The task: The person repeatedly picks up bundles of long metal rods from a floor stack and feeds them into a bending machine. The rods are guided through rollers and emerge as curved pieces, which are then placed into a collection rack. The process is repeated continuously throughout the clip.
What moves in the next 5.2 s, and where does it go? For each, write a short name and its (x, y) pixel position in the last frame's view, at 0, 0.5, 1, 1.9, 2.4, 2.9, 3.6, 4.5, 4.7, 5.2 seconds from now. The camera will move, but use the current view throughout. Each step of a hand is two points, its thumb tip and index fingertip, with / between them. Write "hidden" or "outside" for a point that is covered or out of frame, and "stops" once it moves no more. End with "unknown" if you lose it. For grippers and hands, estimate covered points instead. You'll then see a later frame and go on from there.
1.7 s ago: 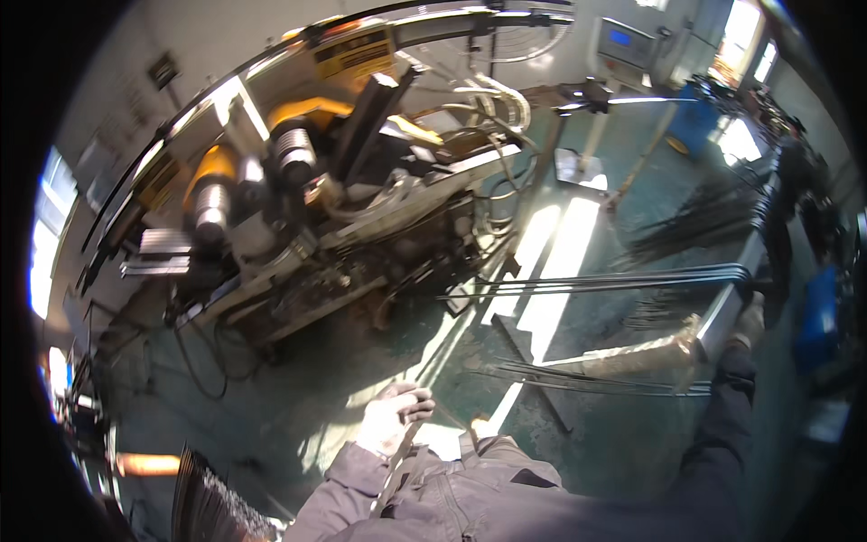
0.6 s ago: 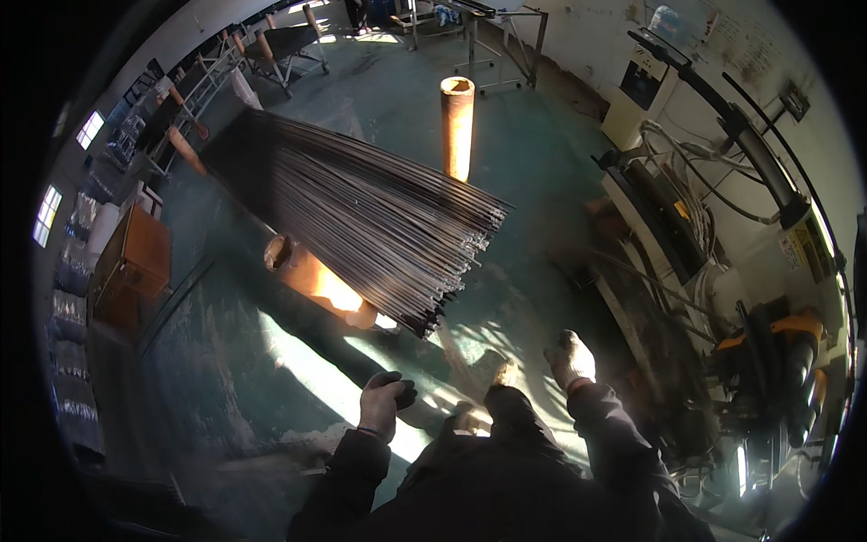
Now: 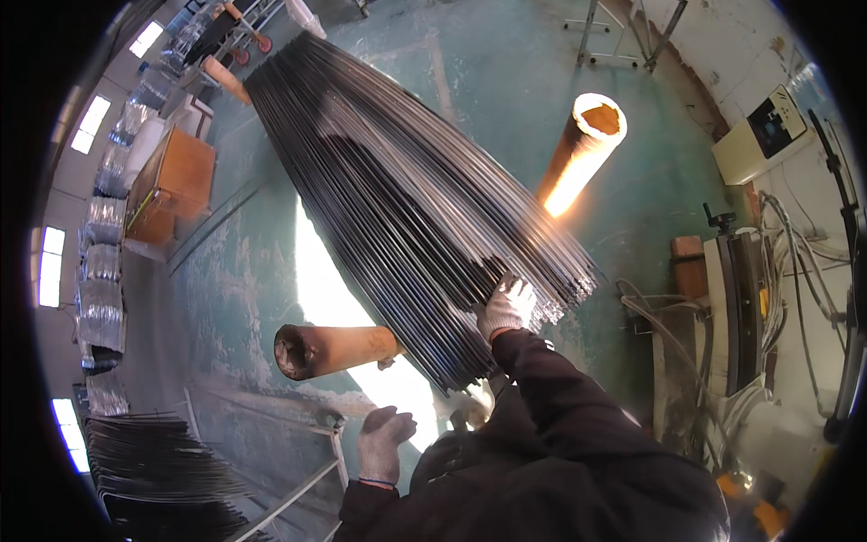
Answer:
bundle of dark metal rods: hidden (378, 165) (378, 176) (428, 282) (549, 427) (696, 538) outside outside outside outside
left hand: (400, 423)/(398, 413) (431, 383)/(434, 374) (420, 378)/(423, 369) (455, 313)/(464, 315) (507, 310)/(519, 316) (761, 469)/(763, 456) (782, 391)/(766, 406) (776, 412)/(773, 411) (784, 400)/(782, 400) (764, 444)/(757, 450)
right hand: (476, 303)/(513, 275) (499, 307)/(505, 304) (499, 310)/(508, 302) (584, 529)/(600, 523) outside outside outside outside outside (662, 541)/(656, 539)

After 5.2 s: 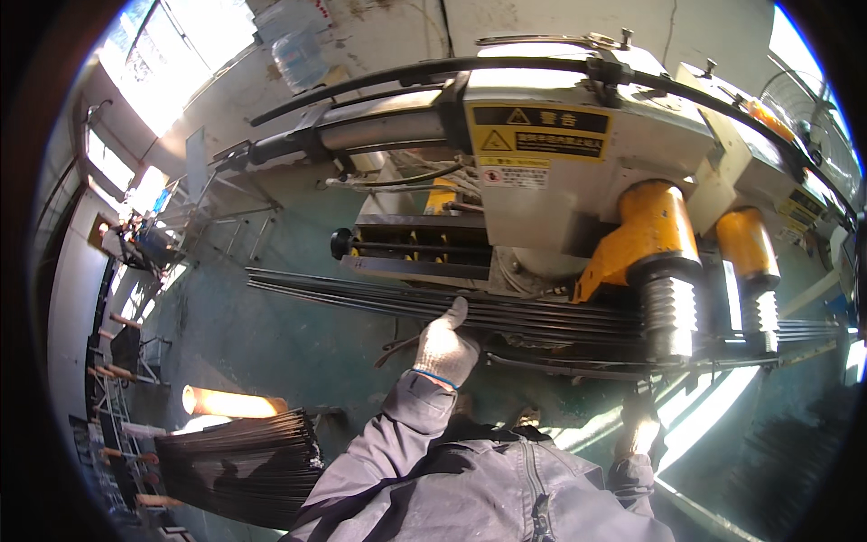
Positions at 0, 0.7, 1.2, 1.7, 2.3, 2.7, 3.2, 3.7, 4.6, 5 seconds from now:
bundle of dark metal rods: (704, 332) (680, 325) (693, 336) (704, 325) (704, 325) (704, 325) (692, 324) (706, 354) (685, 351) (684, 345)
left hand: (454, 299)/(471, 302) (248, 273)/(258, 266) (244, 274)/(259, 264) (325, 329)/(342, 319) (437, 356)/(441, 347) (425, 346)/(432, 351) (348, 295)/(348, 325) (282, 155)/(304, 129) (730, 134)/(731, 140) (749, 148)/(734, 139)
right hand: (635, 396)/(630, 402) (571, 453)/(565, 461) (562, 440)/(555, 448) (585, 422)/(589, 425) (598, 413)/(602, 415) (650, 406)/(644, 407) (705, 351)/(711, 331) (723, 332)/(712, 319) (724, 313)/(726, 301) (725, 309)/(720, 298)

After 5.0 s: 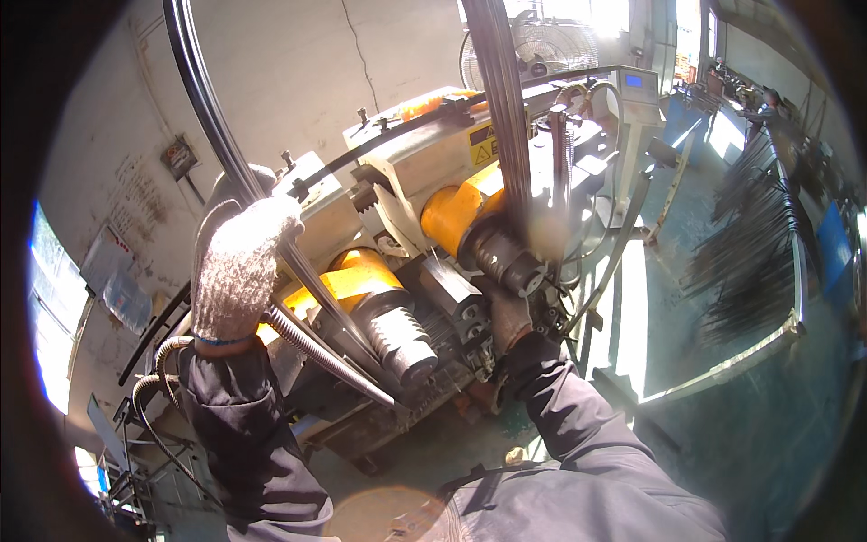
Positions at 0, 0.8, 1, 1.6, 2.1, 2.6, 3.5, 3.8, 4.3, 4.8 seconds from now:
bundle of dark metal rods: (463, 339) (461, 342) (460, 341) (457, 340) (460, 340) (460, 327) (806, 355) (793, 288) hidden hidden
left hand: (285, 221)/(292, 216) (280, 202)/(279, 191) (259, 156)/(256, 160) (244, 231)/(258, 227) (241, 239)/(233, 214) (236, 230)/(228, 208) (564, 494)/(571, 491) (617, 457)/(614, 449) (617, 501)/(609, 501) outside
right hand: (483, 280)/(475, 276) (479, 279)/(474, 280) (478, 283)/(471, 276) (478, 300)/(471, 296) (475, 304)/(468, 298) (475, 299)/(472, 295) (804, 341)/(804, 337) (799, 284)/(801, 285) (676, 400)/(674, 385) (531, 489)/(528, 478)

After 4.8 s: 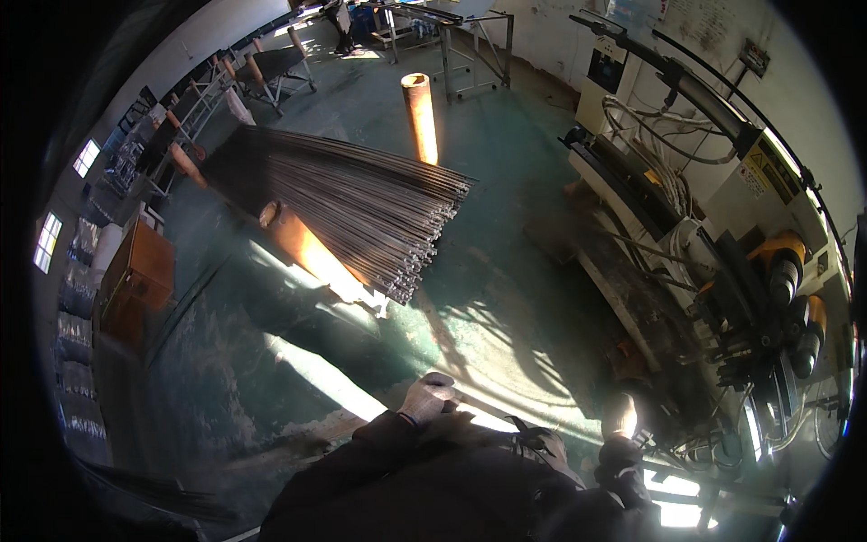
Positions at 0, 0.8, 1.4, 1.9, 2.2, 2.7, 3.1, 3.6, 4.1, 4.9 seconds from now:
bundle of dark metal rods: hidden hidden hidden (308, 181) (311, 181) (337, 194) (416, 222) (669, 275) (761, 313) (758, 339)
left hand: (452, 391)/(453, 386) (364, 299)/(363, 302) (374, 278)/(375, 285) (361, 281)/(361, 286) (366, 268)/(369, 272) (372, 205)/(379, 208) (398, 178)/(403, 179) (612, 141)/(616, 145) (637, 125)/(641, 131) (649, 148)/(651, 157)
right hand: (603, 403)/(610, 401) (397, 249)/(408, 221) (411, 229)/(415, 227) (399, 237)/(406, 234) (393, 219)/(409, 224) (582, 332)/(585, 329) (639, 382)/(641, 380) (699, 378)/(703, 370) (762, 360)/(770, 360) (753, 354)/(756, 356)

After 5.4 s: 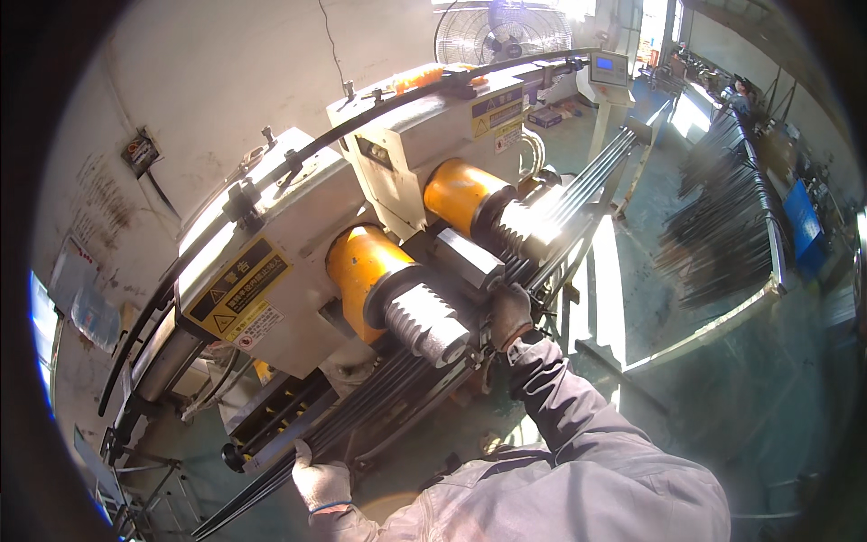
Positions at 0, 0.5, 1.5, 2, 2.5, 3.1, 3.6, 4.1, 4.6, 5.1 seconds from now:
bundle of dark metal rods: (484, 314) (479, 310) (457, 312) (502, 284) (485, 284) (485, 284) (481, 296) (477, 279) (512, 294) (513, 285)
left hand: (292, 443)/(306, 433) (254, 464)/(264, 452) (197, 528)/(196, 521) (194, 535)/(198, 523) (273, 529)/(274, 513) (311, 474)/(321, 469) (281, 475)/(295, 480) (231, 471)/(244, 477) (164, 342)/(159, 327) (297, 154)/(280, 148)
right hand: (491, 278)/(490, 288) (491, 282)/(484, 290) (549, 441)/(553, 446) (531, 447)/(537, 449) (525, 390)/(530, 386) (530, 404)/(535, 408) (521, 294)/(511, 290) (495, 279)/(490, 283) (495, 261)/(501, 252) (489, 273)/(491, 262)

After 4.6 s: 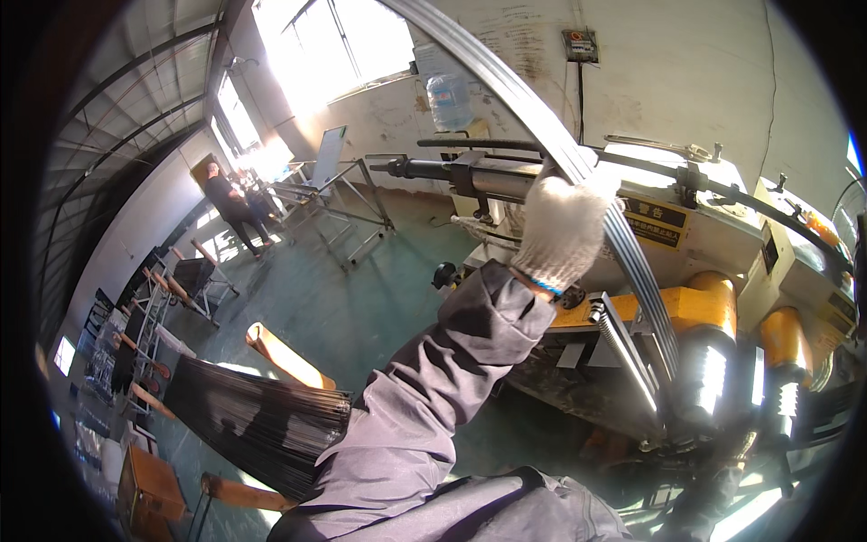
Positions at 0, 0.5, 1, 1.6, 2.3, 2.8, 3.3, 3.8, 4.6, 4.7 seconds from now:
bundle of dark metal rods: (742, 431) (746, 429) (746, 427) (741, 431) (728, 414) (734, 416) (733, 417) (732, 418) hidden hidden
left hand: (607, 186)/(608, 176) (779, 215)/(773, 199) (778, 249)/(781, 234) (784, 251)/(795, 240) (796, 183)/(782, 162) (767, 199)/(765, 199) (745, 185)/(738, 171) (759, 175)/(747, 184) outside outside
right hand: (739, 410)/(746, 410) (728, 411)/(735, 408) (727, 412)/(732, 409) (736, 418)/(739, 415) (734, 408)/(742, 397) (734, 405)/(733, 398) (729, 407)/(729, 397) (726, 405)/(731, 389) unknown

